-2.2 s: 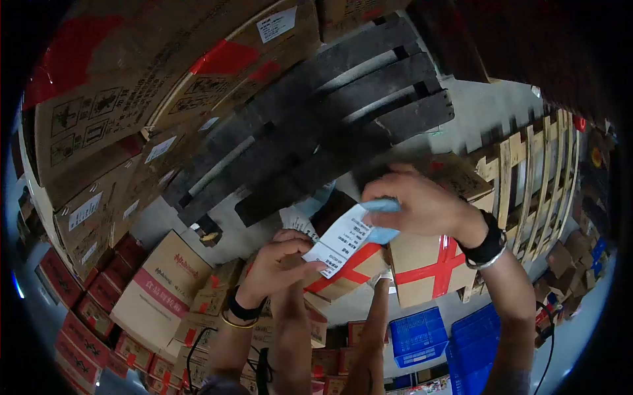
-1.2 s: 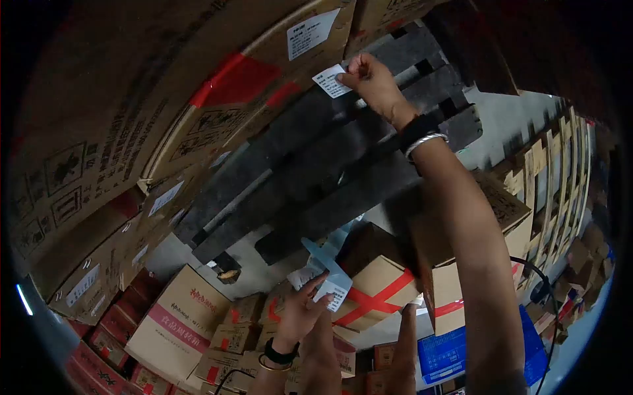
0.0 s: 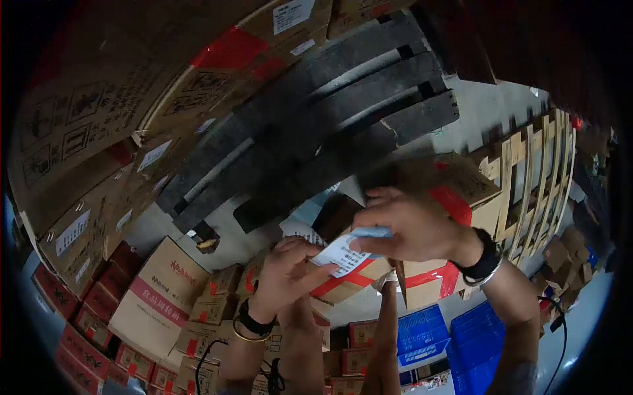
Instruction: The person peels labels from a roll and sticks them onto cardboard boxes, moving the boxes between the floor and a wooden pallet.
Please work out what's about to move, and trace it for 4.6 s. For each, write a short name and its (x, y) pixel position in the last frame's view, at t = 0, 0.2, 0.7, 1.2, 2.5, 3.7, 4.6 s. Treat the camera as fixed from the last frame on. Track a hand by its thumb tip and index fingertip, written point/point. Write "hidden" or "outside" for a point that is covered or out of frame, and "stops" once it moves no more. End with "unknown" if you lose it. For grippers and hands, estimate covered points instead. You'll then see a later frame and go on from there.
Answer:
label strip with blue backing: (338, 252) (353, 261) (343, 244) (325, 235) (360, 237) outside (437, 386)
white printed label: (348, 250) (366, 248) (420, 203) (430, 22) hidden hidden hidden
white printed label: hidden hidden hidden hidden hidden outside (431, 367)
left hand: (330, 269)/(321, 257) (337, 278)/(332, 266) (339, 273)/(333, 265) (319, 258)/(312, 252) (346, 259)/(344, 244) outside (430, 393)/(433, 384)
right hand: (361, 251)/(358, 236) (386, 224)/(400, 202) (434, 187)/(429, 195) (435, 11)/(434, 20) (368, 256)/(360, 236) outside (455, 371)/(452, 370)

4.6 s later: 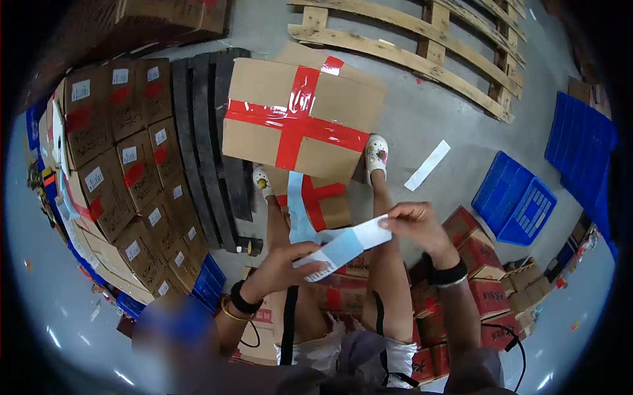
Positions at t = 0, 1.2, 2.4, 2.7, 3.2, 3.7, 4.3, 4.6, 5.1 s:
label strip with blue backing: (331, 255) (236, 168) (285, 164) (330, 159) (317, 177) (272, 170) (285, 141) (283, 174) (196, 260)
cardboard box with red tape cross: (300, 120) (301, 129) (201, 86) stops
cardboard box with red tape cross: (326, 59) (326, 59) (326, 59) (326, 59) (326, 59) (329, 95) (320, 98) (318, 112) (211, 194)
white printed label: (373, 232) hidden (242, 59) stops
white printed label: hidden hidden (284, 181) (326, 182) (380, 154) hidden hidden hidden hidden
left hand: (322, 268)/(324, 253) (226, 138)/(236, 136) (273, 180)/(276, 172) (321, 187)/(323, 176) (306, 193)/(309, 179) (266, 148)/(261, 139) (255, 104)/(267, 108) (262, 148)/(275, 144) (170, 244)/(187, 234)
right hand: (384, 222)/(384, 222) (378, 88)/(367, 81) (305, 157)/(305, 152) (336, 173)/(340, 158) (394, 150)/(391, 151) (385, 104)/(377, 106) (390, 87)/(380, 83) (414, 95)/(404, 86) (263, 146)/(256, 141)

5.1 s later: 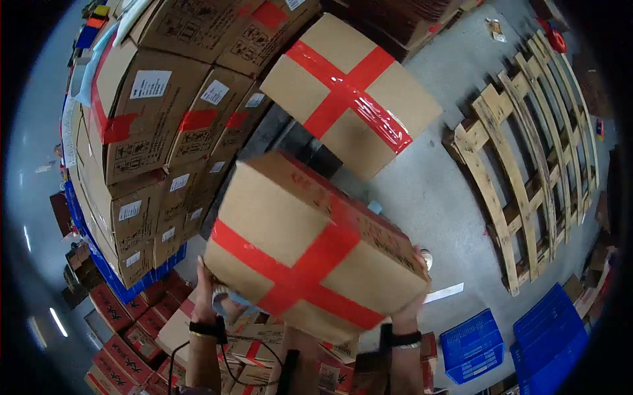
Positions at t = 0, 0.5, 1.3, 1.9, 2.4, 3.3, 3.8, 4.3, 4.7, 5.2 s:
label strip with blue backing: (229, 300) (233, 257) (267, 306) (423, 343) (429, 329) (308, 298) (339, 268) (418, 245) (331, 251) (349, 243)
cardboard box with red tape cross: (312, 252) (279, 173) stops
cardboard box with red tape cross: (341, 348) (341, 348) (341, 348) (341, 348) (341, 348) (341, 348) (376, 233) (405, 244) (412, 243) (413, 239)
white printed label: hidden hidden (272, 313) (427, 349) (433, 345) (357, 221) (357, 223) hidden hidden hidden
left hand: (201, 258)/(228, 255) (217, 228)/(227, 230) (249, 284)/(274, 252) (438, 337)/(441, 313) (419, 349)/(421, 342) (341, 329)/(346, 314) (338, 268)/(337, 265) (410, 237)/(411, 233) (328, 253)/(329, 252) (345, 250)/(344, 245)
right hand: (425, 268)/(416, 251) (355, 226)/(358, 224) (297, 314)/(292, 284) (419, 352)/(420, 337) (438, 345)/(445, 335) (351, 230)/(359, 225) (361, 222)/(365, 216) (436, 262)/(430, 264) (443, 233)/(441, 236) (457, 246)/(447, 246)

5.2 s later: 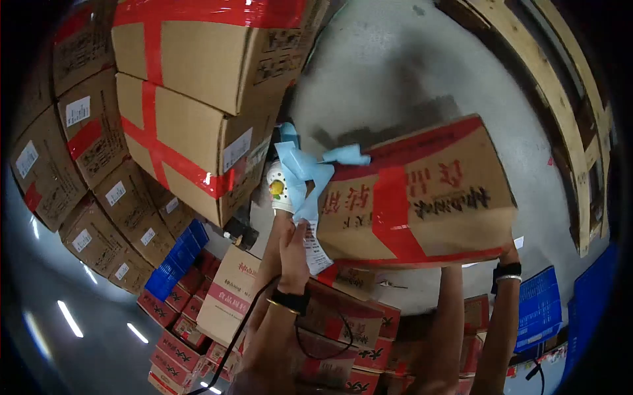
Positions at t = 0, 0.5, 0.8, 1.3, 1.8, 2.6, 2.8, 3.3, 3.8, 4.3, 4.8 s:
label strip with blue backing: (307, 212) hidden (74, 355) (89, 322) (94, 323) outside outside outside hidden hidden hidden
cardboard box with red tape cross: (410, 197) (378, 197) (105, 39) hidden (92, 40) stops
cardboard box with red tape cross: hidden hidden hidden hidden (289, 383) (289, 383) (289, 383) (315, 365) (318, 366) (297, 379) (307, 378)
white printed label: hidden hidden hidden hidden hidden outside outside outside (230, 383) (237, 381) hidden
right hand: (511, 194)/(493, 191) (495, 355)/(467, 335) (79, 104)/(114, 119) (33, 194)/(30, 180) (62, 317)/(67, 298) outside outside outside (227, 380)/(226, 381) (236, 380)/(232, 376) (238, 380)/(242, 372)

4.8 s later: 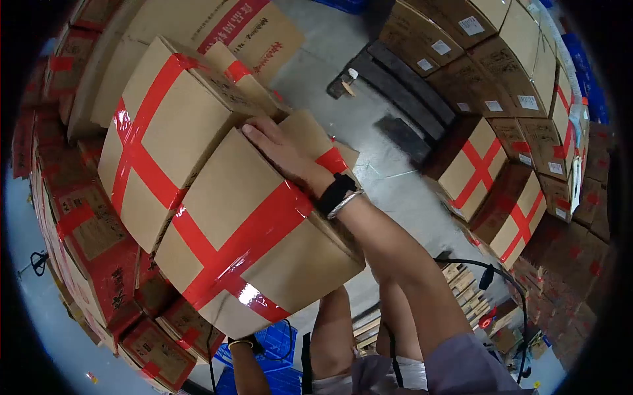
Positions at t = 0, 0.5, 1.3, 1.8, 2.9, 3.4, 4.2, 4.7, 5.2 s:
label strip with blue backing: hidden hidden (477, 169) (477, 194) (264, 375) (259, 301) (188, 243) (173, 246) (201, 234)
cardboard box with red tape cross: (257, 237) (358, 267) (489, 183) (500, 177) (488, 169) stops
white printed label: hidden hidden hidden hidden (268, 380) (379, 230) (221, 32) (193, 54) (204, 42)
left hand: (235, 304)/(237, 299) (264, 291)/(266, 289) (487, 181)/(473, 180) (483, 194)/(474, 195) (270, 385)/(267, 374) (256, 309)/(249, 296) (137, 239)/(152, 242) (138, 241)/(149, 235) (141, 244)/(150, 232)
right hand: (246, 132)/(246, 128) (451, 187)/(437, 162) (497, 235)/(479, 219) (503, 218)/(484, 206) (264, 378)/(268, 375) (372, 210)/(381, 218) (206, 23)/(210, 23) (192, 54)/(194, 38) (149, 52)/(158, 39)

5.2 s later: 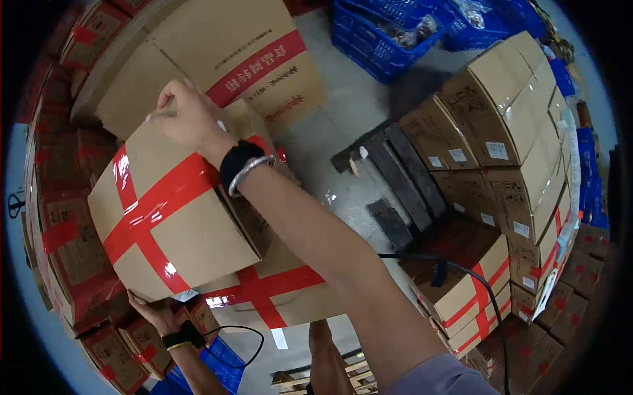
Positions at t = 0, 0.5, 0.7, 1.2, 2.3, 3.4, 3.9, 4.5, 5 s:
label strip with blue backing: (184, 294) (312, 339) (418, 346) (563, 303) (460, 360) (223, 341) (239, 340) (283, 276) (382, 204)
cardboard box with red tape cross: (173, 207) (255, 200) (338, 225) (490, 355) (495, 330) stops
cardboard box with red tape cross: (272, 291) (272, 291) (272, 291) (272, 291) (272, 291) (265, 271) (268, 272) (389, 267) (429, 215)
white printed label: hidden hidden hidden hidden (465, 356) (317, 234) hidden hidden hidden
left hand: (126, 292)/(135, 277) (121, 233)/(130, 216) (160, 188)/(171, 168) (570, 310)/(565, 306) (445, 387)/(444, 377) (219, 338)/(215, 327) (232, 330)/(233, 326) (289, 248)/(288, 251) (400, 197)/(385, 186)
right hand: (157, 119)/(170, 104) (363, 153)/(377, 139) (466, 240)/(462, 226) outside (503, 347)/(510, 343) (317, 238)/(321, 244) (307, 202)/(297, 205) (459, 303)/(452, 297) (414, 296)/(405, 293)

